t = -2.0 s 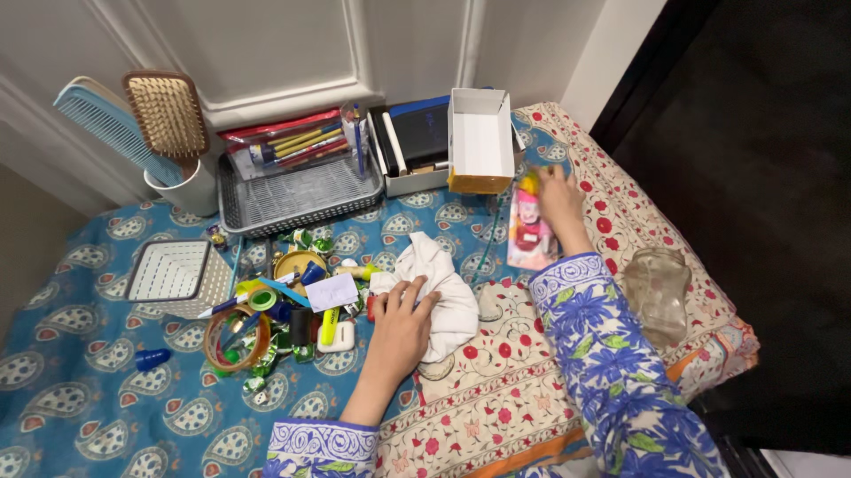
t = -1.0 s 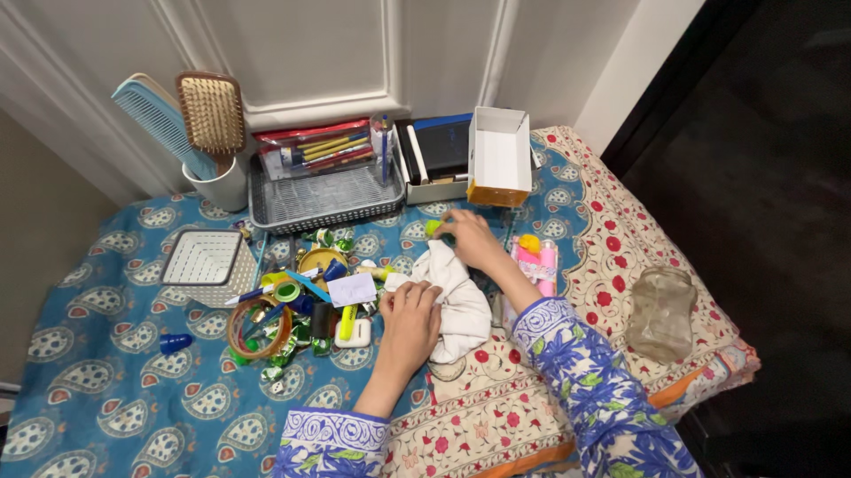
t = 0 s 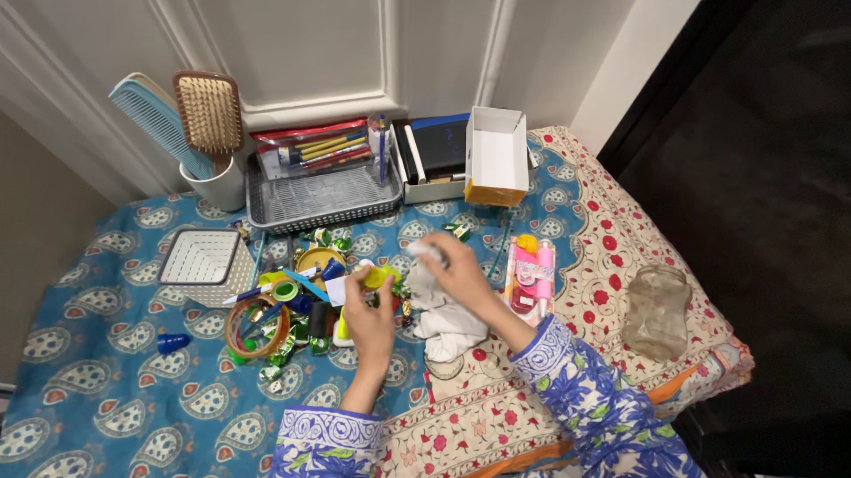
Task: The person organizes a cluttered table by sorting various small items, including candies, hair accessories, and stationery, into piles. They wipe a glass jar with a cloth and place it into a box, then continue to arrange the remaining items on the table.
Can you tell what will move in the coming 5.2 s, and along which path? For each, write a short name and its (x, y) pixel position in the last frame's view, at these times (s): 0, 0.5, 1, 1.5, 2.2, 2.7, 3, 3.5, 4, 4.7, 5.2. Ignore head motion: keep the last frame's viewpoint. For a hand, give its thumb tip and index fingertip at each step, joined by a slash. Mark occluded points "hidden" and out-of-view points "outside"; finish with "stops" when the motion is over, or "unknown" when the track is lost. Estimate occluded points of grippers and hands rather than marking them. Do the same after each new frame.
white cloth: (444, 305) (441, 313) (451, 317) (450, 320) (447, 319) (446, 321) (447, 299) (448, 298) (448, 328) stops
small yellow-green plastic cap: (378, 278) (389, 278) (401, 279) (398, 284) (399, 275) (398, 271) (363, 268) (337, 268) hidden hidden hidden
green wrapped candy: (457, 231) (457, 231) (457, 231) (457, 231) (457, 231) (457, 231) (457, 231) (457, 230) (438, 251) (406, 286) (413, 288)
left hand: (390, 279)/(371, 265) (388, 287)/(373, 256) (406, 292)/(400, 264) (392, 279)/(398, 270) (390, 272)/(404, 263) (398, 278)/(401, 278) (375, 275)/(369, 276) (343, 274)/(331, 261) (408, 282)/(409, 263) (415, 289)/(398, 263) (419, 294)/(405, 265)
right hand: (420, 258)/(419, 244) (402, 289)/(394, 276) (416, 305)/(397, 285) (420, 305)/(400, 296) (410, 282)/(409, 267) (412, 269)/(408, 259) (450, 234)/(466, 215) (450, 234)/(459, 221) (413, 275)/(420, 275) (410, 273)/(411, 262) (413, 268)/(420, 261)

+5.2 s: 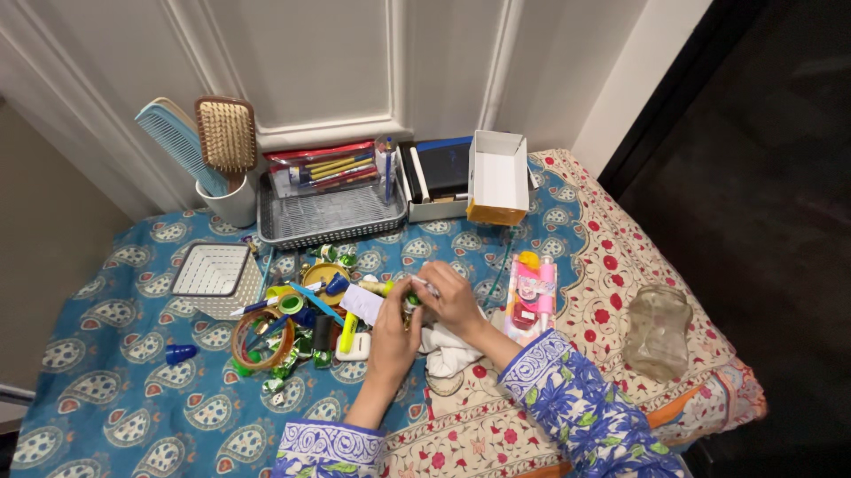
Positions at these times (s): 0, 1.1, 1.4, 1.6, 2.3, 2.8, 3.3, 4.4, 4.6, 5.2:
white cloth: (449, 343) (454, 316) (458, 316) (460, 315) (511, 271) (472, 280) (469, 285) (456, 297) (451, 297) (448, 294)
clear plastic ruler: (500, 268) (500, 268) (510, 235) (519, 235) (570, 208) (433, 244) (391, 245) (396, 245) (391, 242) (403, 244)
left hand: (419, 309)/(405, 280) (400, 308)/(396, 294) (407, 312)/(404, 295) (410, 313)/(407, 296) (413, 315)/(411, 299) (401, 296)/(381, 276) (401, 294)/(397, 270) (367, 295)/(392, 277) (355, 294)/(380, 274) (354, 294)/(380, 281)
right hand: (413, 283)/(420, 277) (486, 260)/(497, 264) (493, 255)/(515, 246) (509, 249)/(523, 232) (590, 207)/(586, 204) (491, 226)/(486, 219) (447, 277)/(450, 257) (397, 311)/(382, 289) (399, 334)/(372, 322) (394, 317)/(374, 305)

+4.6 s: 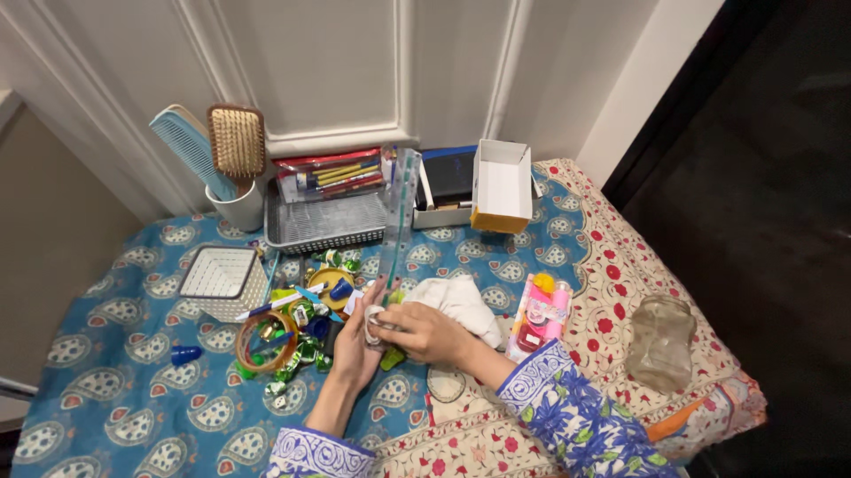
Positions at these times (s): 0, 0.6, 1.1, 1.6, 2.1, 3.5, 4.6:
white cloth: (453, 303) (450, 299) (465, 295) (465, 294) (474, 295) (483, 290) (465, 278)
clear plastic ruler: (395, 246) (410, 248) (411, 255) (410, 256) (416, 260) (421, 263) (425, 259)
left hand: (358, 296)/(384, 277) (357, 296)/(383, 284) (357, 299)/(384, 286) (357, 298)/(384, 287) (372, 308)/(388, 289) (373, 334)/(382, 293) (379, 327)/(378, 285)
right hand: (400, 338)/(374, 325) (396, 321)/(376, 308) (410, 300)/(389, 281) (411, 296)/(393, 282) (419, 286)/(401, 272) (444, 267)/(434, 250) (473, 248)/(470, 233)

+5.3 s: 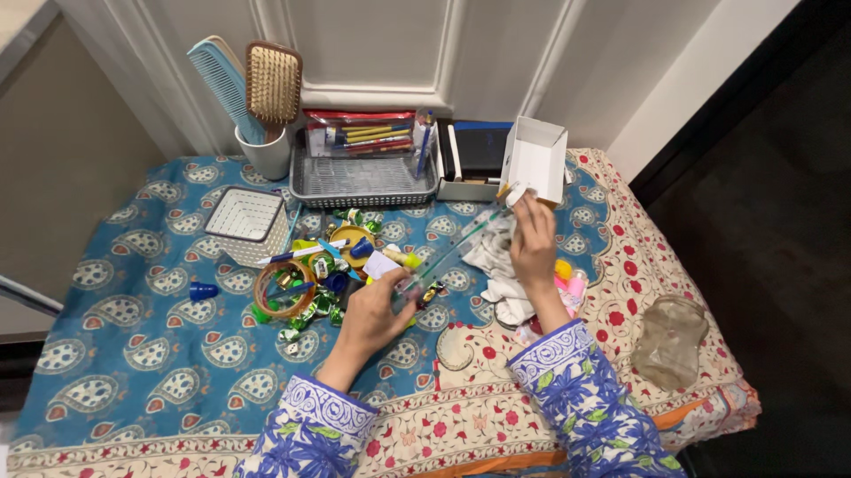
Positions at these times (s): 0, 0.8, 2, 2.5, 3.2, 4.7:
pink packaged stationery set: (568, 291) (568, 291) (568, 291) (568, 291) (568, 291) (566, 336)
white cloth: (497, 263) (514, 277) (513, 277) (521, 275) (532, 276) (533, 273)
clear plastic ruler: (457, 243) (451, 239) (450, 235) (453, 269) (424, 249) (424, 249)
left hand: (414, 299)/(405, 271) (413, 296)/(399, 267) (416, 293)/(388, 255) (415, 303)/(418, 280) (406, 296)/(399, 275) (559, 345)/(540, 352)
right hand: (518, 222)/(512, 200) (474, 248)/(454, 230) (469, 248)/(463, 239) (562, 234)/(578, 239) (567, 245)/(586, 253) (577, 236)/(575, 244)

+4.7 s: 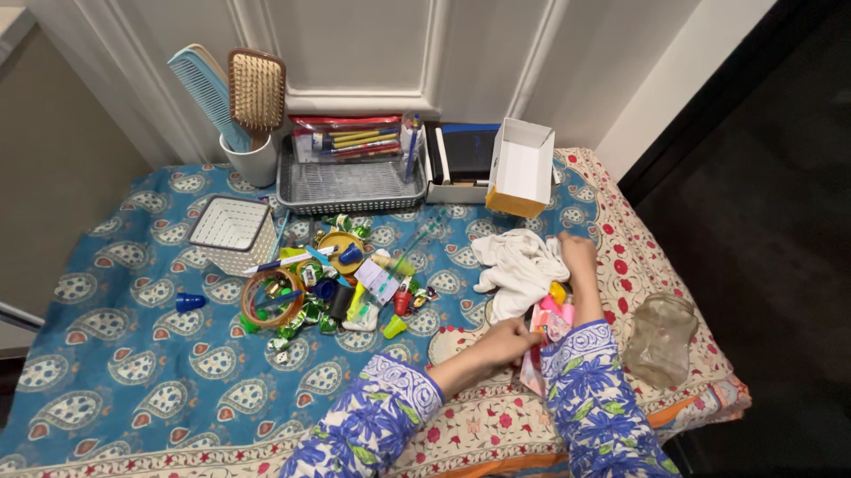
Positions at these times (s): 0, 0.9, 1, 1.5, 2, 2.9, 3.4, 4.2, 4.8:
pink packaged stationery set: (548, 332) (418, 265) (421, 263) (424, 260) (425, 260) (427, 252) (410, 241) (424, 249) (378, 226)
white cloth: (519, 270) (483, 264) (473, 267) (502, 261) (503, 267) (508, 269) (491, 277) (505, 281) (489, 279)
left hand: (546, 340)/(527, 347) (390, 268)/(392, 255) (395, 268)/(395, 252) (400, 271)/(399, 252) (407, 273)/(406, 253) (391, 265)/(397, 248) (372, 258)/(379, 242) (391, 262)/(394, 249) (358, 254)/(357, 231)
right hand: (561, 232)/(560, 239) (516, 215)/(521, 210) (497, 220)/(502, 215) (451, 257)/(445, 239) (465, 245)/(461, 227) (462, 251)/(460, 236) (424, 295)/(419, 281) (452, 252)/(452, 245) (414, 288)/(409, 275)

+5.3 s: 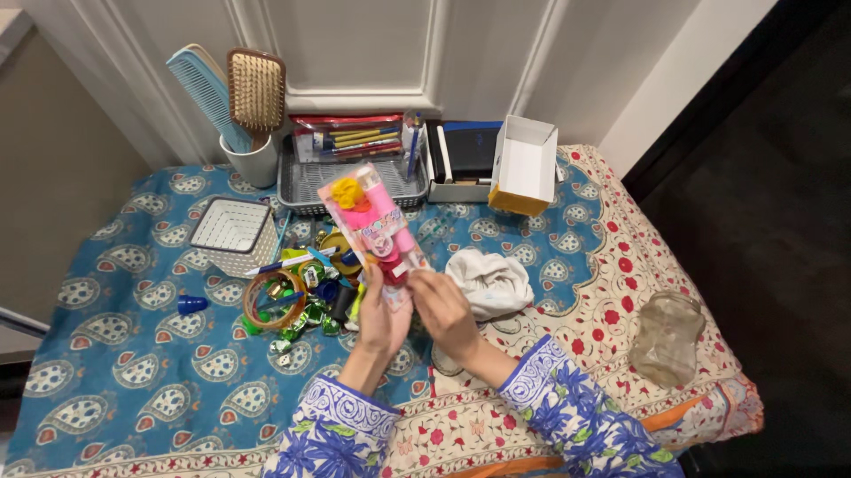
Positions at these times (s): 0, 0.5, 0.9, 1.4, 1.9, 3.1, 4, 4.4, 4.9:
pink packaged stationery set: (376, 234) (374, 232) (377, 245) (413, 252) (426, 253) (441, 244) (344, 249) (343, 242) (348, 235)
open white and yellow cardboard box: (523, 165) (523, 165) (523, 165) (523, 165) (523, 165) (523, 165) (523, 165) (530, 167) (490, 186)
left hand: (371, 264)/(384, 239) (370, 265)/(386, 240) (356, 268)/(398, 247) (387, 271)/(423, 251) (393, 272)/(430, 267) (420, 280)/(429, 253) (331, 257)/(360, 239) (387, 267)/(355, 247) (401, 271)/(396, 269)
right hand: (414, 291)/(412, 276) (417, 288)/(413, 262) (412, 301)/(413, 283) (441, 277)/(438, 264) (425, 297)/(413, 280) (436, 287)/(431, 268) (451, 270)/(446, 270) (522, 232)/(516, 229) (487, 237)/(482, 231)

